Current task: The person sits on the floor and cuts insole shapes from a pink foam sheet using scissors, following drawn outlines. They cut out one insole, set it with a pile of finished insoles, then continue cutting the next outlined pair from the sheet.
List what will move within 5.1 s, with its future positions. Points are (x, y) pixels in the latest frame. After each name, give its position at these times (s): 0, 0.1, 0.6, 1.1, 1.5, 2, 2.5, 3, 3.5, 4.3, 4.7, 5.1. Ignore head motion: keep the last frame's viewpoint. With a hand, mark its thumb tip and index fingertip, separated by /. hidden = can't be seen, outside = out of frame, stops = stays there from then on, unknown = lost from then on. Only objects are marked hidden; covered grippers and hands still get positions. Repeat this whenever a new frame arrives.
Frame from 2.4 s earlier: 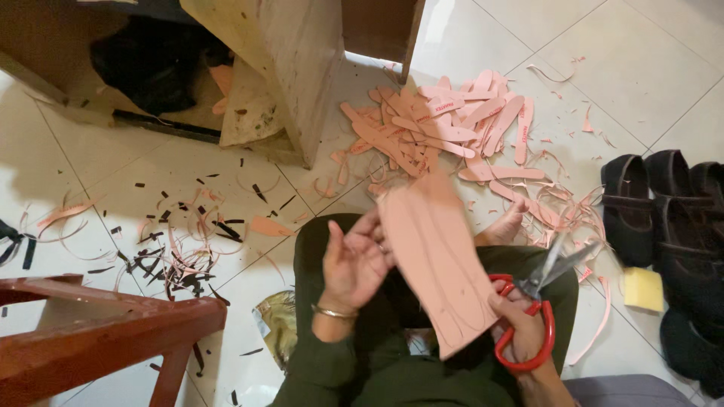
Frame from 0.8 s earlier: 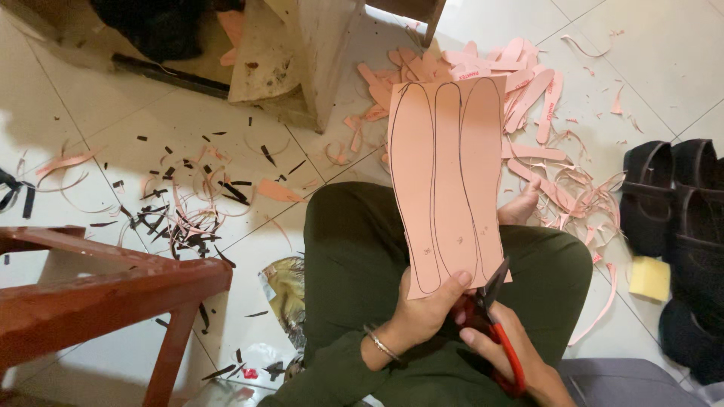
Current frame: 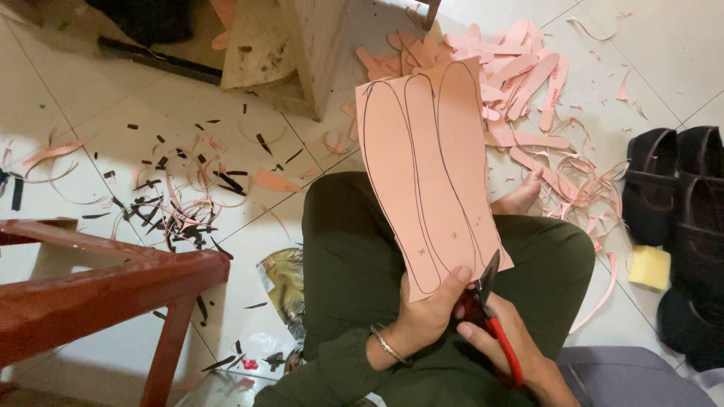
red-handled scissors: (490, 311) (489, 311) (494, 316) (494, 312) (509, 305) (490, 314) (493, 312) (492, 311) (499, 313) (500, 312) (498, 309) (505, 312)
pink foam sheet with drawn outlines: (431, 181) (427, 181) (429, 183) (431, 179) (453, 169) (427, 191) (441, 201) (442, 203) (455, 215) (467, 226) (465, 227) (391, 179)
left hand: (462, 271)/(468, 265) (461, 270)/(466, 264) (462, 275)/(468, 267) (465, 276)/(471, 271) (414, 286)/(447, 246) (440, 234)/(419, 213) (447, 249)/(424, 226) (454, 254)/(429, 231) (462, 262)/(441, 243) (467, 270)/(447, 249) (465, 268)/(446, 251) (407, 216)/(389, 208)
right hand: (465, 328)/(458, 295) (465, 329)/(459, 294) (465, 319)/(463, 306) (466, 313)/(466, 305) (480, 308)/(487, 314) (466, 320)/(462, 305) (471, 318)/(468, 314) (471, 320)/(471, 320) (477, 317)/(477, 312) (475, 312)/(474, 308) (472, 312)/(469, 312) (496, 335)/(491, 326)

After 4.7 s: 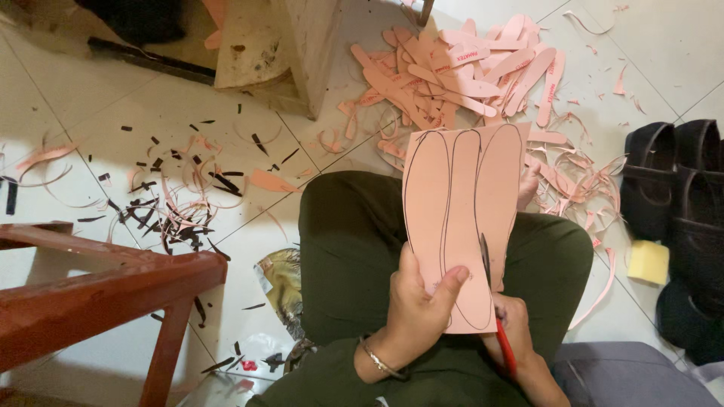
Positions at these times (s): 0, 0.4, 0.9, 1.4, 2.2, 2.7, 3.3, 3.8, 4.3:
red-handled scissors: (496, 308) (503, 310) (503, 309) (505, 312) (503, 299) (510, 306) (507, 307) (509, 313) (501, 307)
pink foam sheet with drawn outlines: (460, 226) (386, 179) (422, 196) (440, 199) (466, 233) (460, 255) (456, 267) (460, 281) (456, 281)
left hand: (460, 268)/(441, 251) (402, 216)/(383, 208) (430, 233)/(413, 224) (443, 242)/(423, 230) (469, 272)/(454, 253) (457, 263)/(459, 263) (455, 265)/(464, 271) (459, 272)/(462, 279) (453, 270)/(460, 280)
right hand: (469, 311)/(467, 310) (494, 334)/(489, 325) (495, 335)/(484, 331) (506, 332)/(492, 328) (483, 302)/(481, 291) (493, 305)/(486, 293) (486, 318)/(492, 313) (479, 326)/(476, 313) (481, 322)/(482, 316)

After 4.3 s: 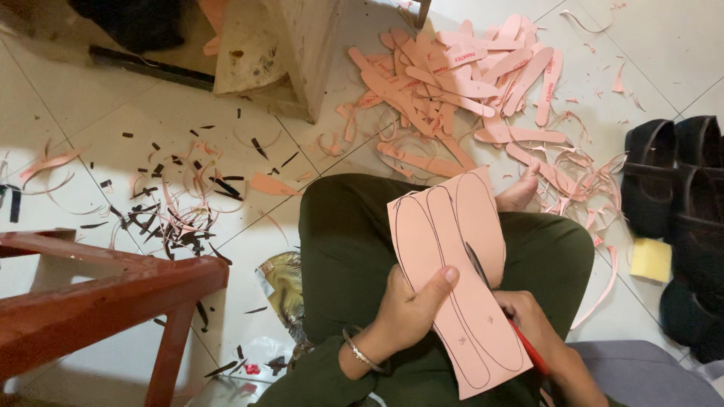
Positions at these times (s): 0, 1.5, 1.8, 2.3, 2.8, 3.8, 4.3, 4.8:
red-handled scissors: (502, 308) (480, 257) (489, 260) (477, 254) (478, 249) (491, 265) (491, 262) (569, 264)
pink foam sheet with drawn outlines: (455, 283) (475, 298) (489, 310) (483, 307) (492, 316) (495, 322) (480, 308) (458, 243)
left hand: (451, 271)/(459, 281) (447, 261)/(455, 254) (454, 261)/(460, 261) (447, 261)/(454, 259) (455, 270)/(461, 268) (469, 279)/(467, 294) (451, 261)/(456, 266) (411, 231)/(419, 220)
right hand: (482, 322)/(483, 317) (468, 306)/(463, 306) (464, 302)/(459, 304) (462, 296)/(457, 299) (462, 293)/(457, 297) (464, 281)/(459, 289) (480, 274)/(471, 285) (526, 268)/(523, 264)

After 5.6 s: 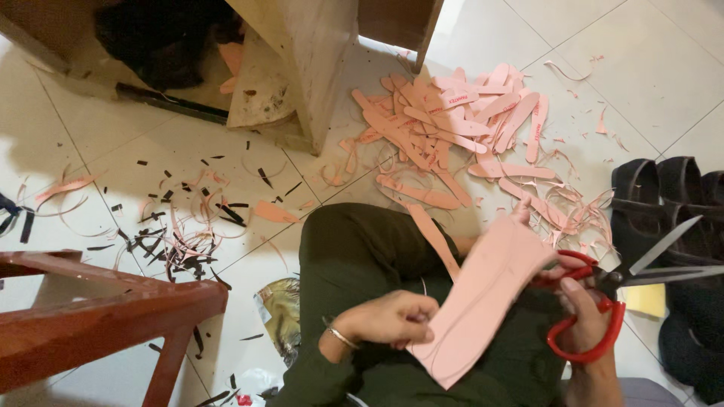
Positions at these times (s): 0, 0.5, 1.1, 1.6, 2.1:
red-handled scissors: (605, 287) (484, 328) (477, 328) stops
pink foam sheet with drawn outlines: (481, 301) (402, 213) (416, 207) (431, 203) (424, 206)
left hand: (431, 338)/(428, 334) (439, 270)/(433, 248) (448, 282)/(441, 259) (450, 283)/(446, 288) (448, 280)/(448, 286)
right hand: (570, 284)/(564, 264) (463, 342)/(453, 319) (454, 338)/(447, 320) (456, 337)/(448, 327) (454, 339)/(459, 345)

